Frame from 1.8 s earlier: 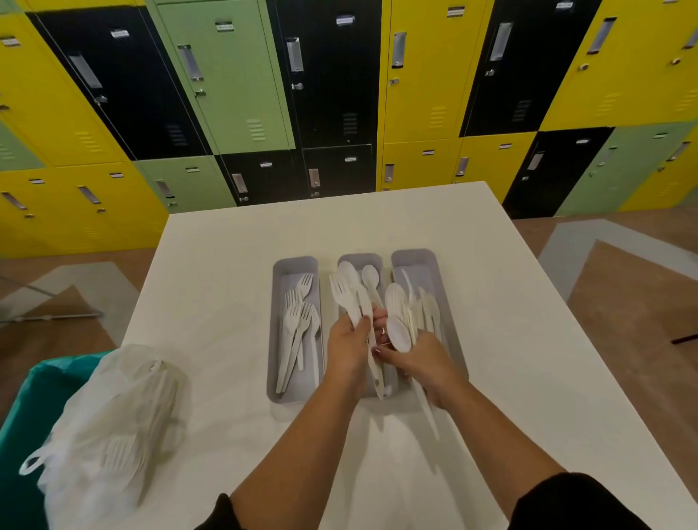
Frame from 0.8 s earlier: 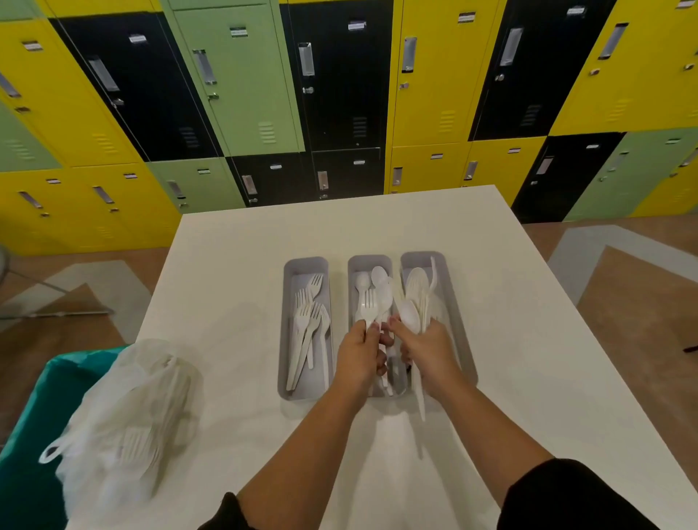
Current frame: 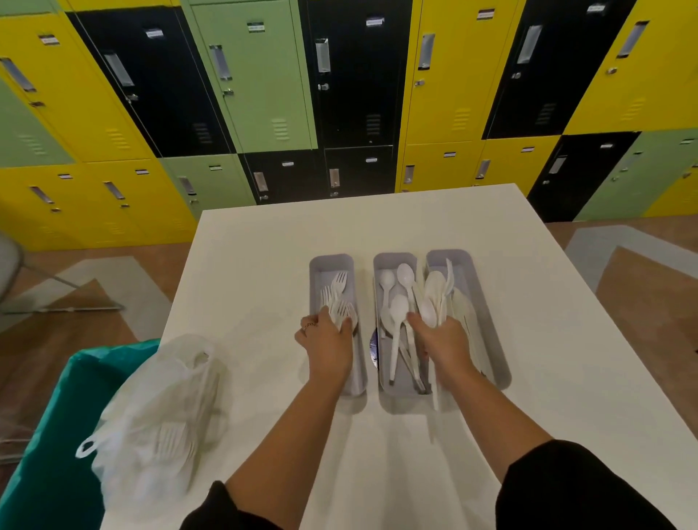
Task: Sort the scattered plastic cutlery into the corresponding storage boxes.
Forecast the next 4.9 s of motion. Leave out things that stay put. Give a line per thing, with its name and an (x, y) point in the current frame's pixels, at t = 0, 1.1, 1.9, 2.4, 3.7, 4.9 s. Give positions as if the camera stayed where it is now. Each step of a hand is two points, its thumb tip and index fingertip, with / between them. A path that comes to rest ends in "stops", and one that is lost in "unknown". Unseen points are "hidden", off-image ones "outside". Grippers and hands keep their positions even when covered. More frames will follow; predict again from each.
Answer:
bunch of plastic knives and mixed cutlery: (436, 322) (472, 369) (490, 367) (437, 363) (425, 357) (440, 360)
white plastic knife: hidden (396, 313) (466, 326) hidden hidden hidden
left hand: (344, 316)/(337, 314) (384, 297)/(385, 301) (491, 328)/(482, 331) (371, 284)/(377, 294) (367, 281)/(345, 266) (432, 300)/(433, 313)
right hand: (410, 313)/(416, 326) (451, 362)/(443, 372) (482, 338)/(467, 334) (420, 354)/(410, 359) (414, 338)/(399, 330) (418, 342)/(402, 349)

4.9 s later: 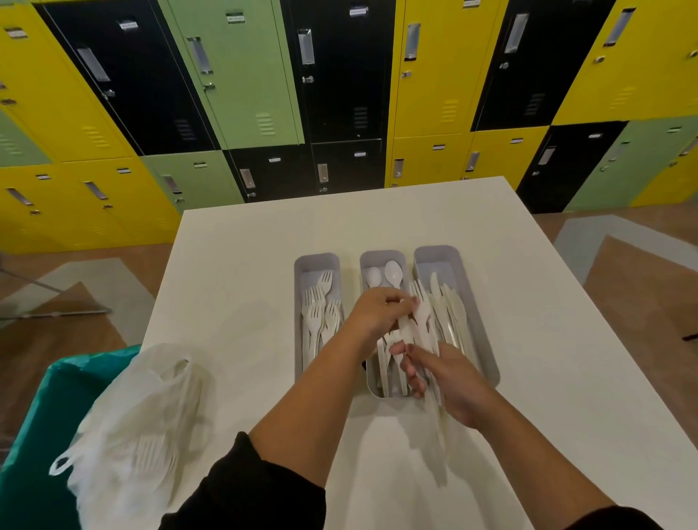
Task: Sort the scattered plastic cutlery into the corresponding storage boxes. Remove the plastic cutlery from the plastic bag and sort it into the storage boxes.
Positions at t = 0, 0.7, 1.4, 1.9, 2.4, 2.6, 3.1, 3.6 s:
translucent white plastic bag: (133, 437) (133, 437) (133, 437) (133, 437) (133, 437) (133, 437) (133, 437) (148, 428)
bunch of plastic knives and mixed cutlery: (428, 361) (412, 363) (461, 334) (456, 331) stops
white plastic fork: (407, 326) (319, 309) hidden hidden hidden hidden hidden hidden
left hand: (419, 299)/(419, 313) (332, 288)/(318, 280) (461, 343)/(474, 344) (471, 351)/(452, 323) (412, 371)/(397, 339) (350, 372)/(333, 333) (161, 392)/(107, 353) (111, 405)/(70, 394)
right hand: (404, 344)/(387, 352) (393, 341)/(380, 329) (458, 318)/(446, 315) (457, 300)/(462, 290) (405, 354)/(397, 341) (353, 367)/(347, 352) (173, 397)/(209, 337) (86, 460)/(166, 376)

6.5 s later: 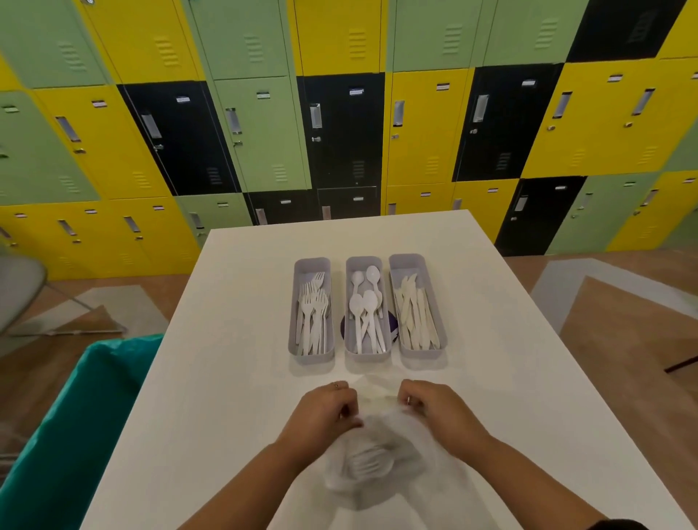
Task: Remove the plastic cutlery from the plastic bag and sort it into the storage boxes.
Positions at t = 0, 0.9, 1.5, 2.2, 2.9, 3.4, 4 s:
left hand: (366, 416)/(354, 412) (345, 407)/(337, 407) (358, 412)/(361, 405) (379, 428)/(374, 404) (339, 410)/(318, 408) (340, 461)/(333, 390) (368, 463)/(363, 375)
right hand: (374, 414)/(374, 417) (411, 408)/(411, 409) (400, 415)/(390, 418) (375, 436)/(366, 408) (410, 406)/(433, 427) (426, 472)/(415, 389) (386, 453)/(384, 390)

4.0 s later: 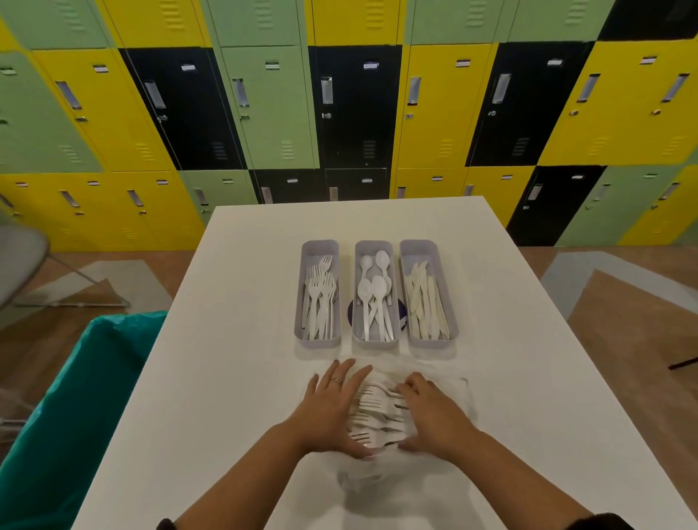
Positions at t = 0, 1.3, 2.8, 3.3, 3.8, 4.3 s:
bunch of white plastic forks and spoons: (382, 415) (388, 402) (391, 338) (373, 326) (375, 329) (389, 330)
few white plastic forks: hidden hidden (362, 339) (343, 315) (316, 294) (314, 294)
left hand: (373, 452)/(371, 364) (370, 403)/(352, 346) (371, 329)/(376, 321) (354, 312)/(358, 311) (315, 279)/(322, 285) (383, 318)/(382, 324)
right hand: (392, 442)/(392, 379) (382, 430)/(380, 402) (368, 340)/(371, 324) (350, 318)/(354, 308) (357, 325)/(353, 322) (374, 316)/(369, 312)

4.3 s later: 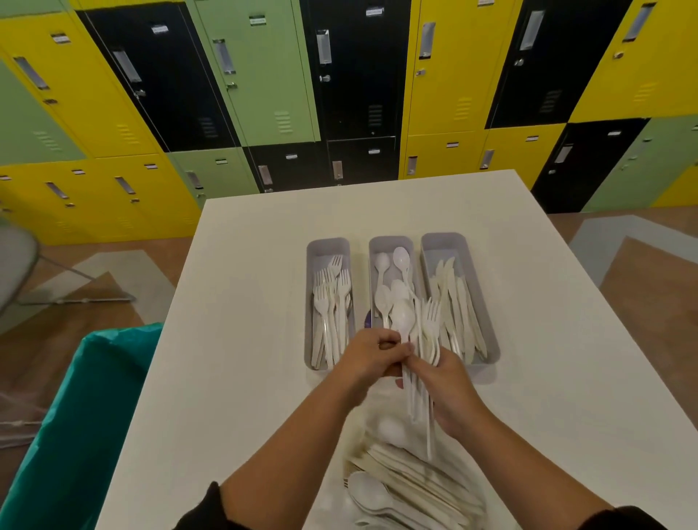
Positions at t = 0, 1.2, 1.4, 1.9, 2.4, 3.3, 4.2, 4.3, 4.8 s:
bunch of white plastic forks and spoons: (419, 361) (435, 373) (430, 374) (419, 372) (419, 368) (399, 356) (333, 298) (334, 302) (331, 303)
left hand: (411, 347)/(411, 355) (413, 326)/(424, 334) (420, 337)/(428, 352) (406, 348)/(403, 358) (417, 348)/(415, 358) (387, 350)/(398, 350) (317, 282)/(326, 284) (318, 289)/(328, 283) (360, 349)/(352, 350)
right hand: (400, 345)/(393, 338) (426, 357)/(410, 350) (425, 360)/(411, 344) (399, 373)/(399, 362) (407, 359)/(398, 356) (388, 364)/(383, 349) (334, 270)/(322, 271) (340, 271)/(329, 268) (365, 346)/(353, 344)

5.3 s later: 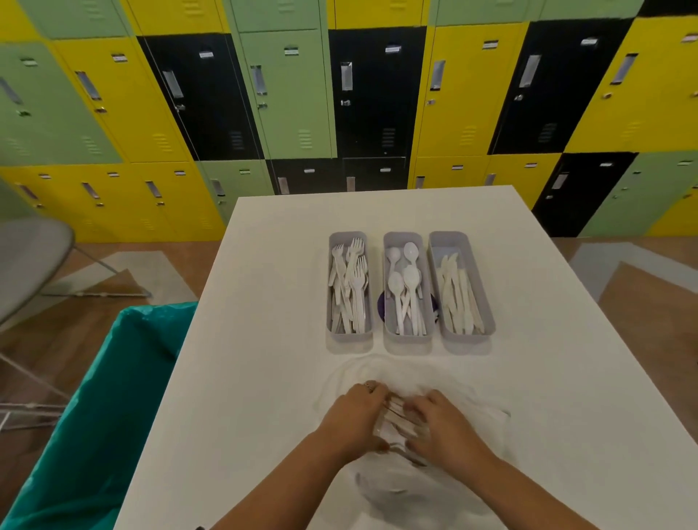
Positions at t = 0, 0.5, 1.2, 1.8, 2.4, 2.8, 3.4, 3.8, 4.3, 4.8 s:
bunch of white plastic spoons and knives: (401, 426) (395, 434) (391, 430) (412, 407) (438, 382) (439, 324) (443, 303) (438, 303) (443, 301) (447, 292)
left hand: (390, 445)/(389, 396) (392, 456)/(384, 378) (381, 459)/(368, 377) (388, 426)/(379, 378) (405, 321)/(417, 336) (448, 297)/(425, 285) (428, 294)/(423, 297) (430, 298)/(432, 297) (429, 297)/(433, 294) (434, 288)/(435, 283)
right hand: (400, 438)/(398, 400) (404, 459)/(393, 412) (413, 448)/(401, 407) (424, 440)/(413, 401) (415, 392)/(399, 377) (414, 320)/(400, 314) (426, 303)/(423, 294) (420, 308)/(419, 299) (430, 310)/(433, 298) (435, 298)/(437, 289)

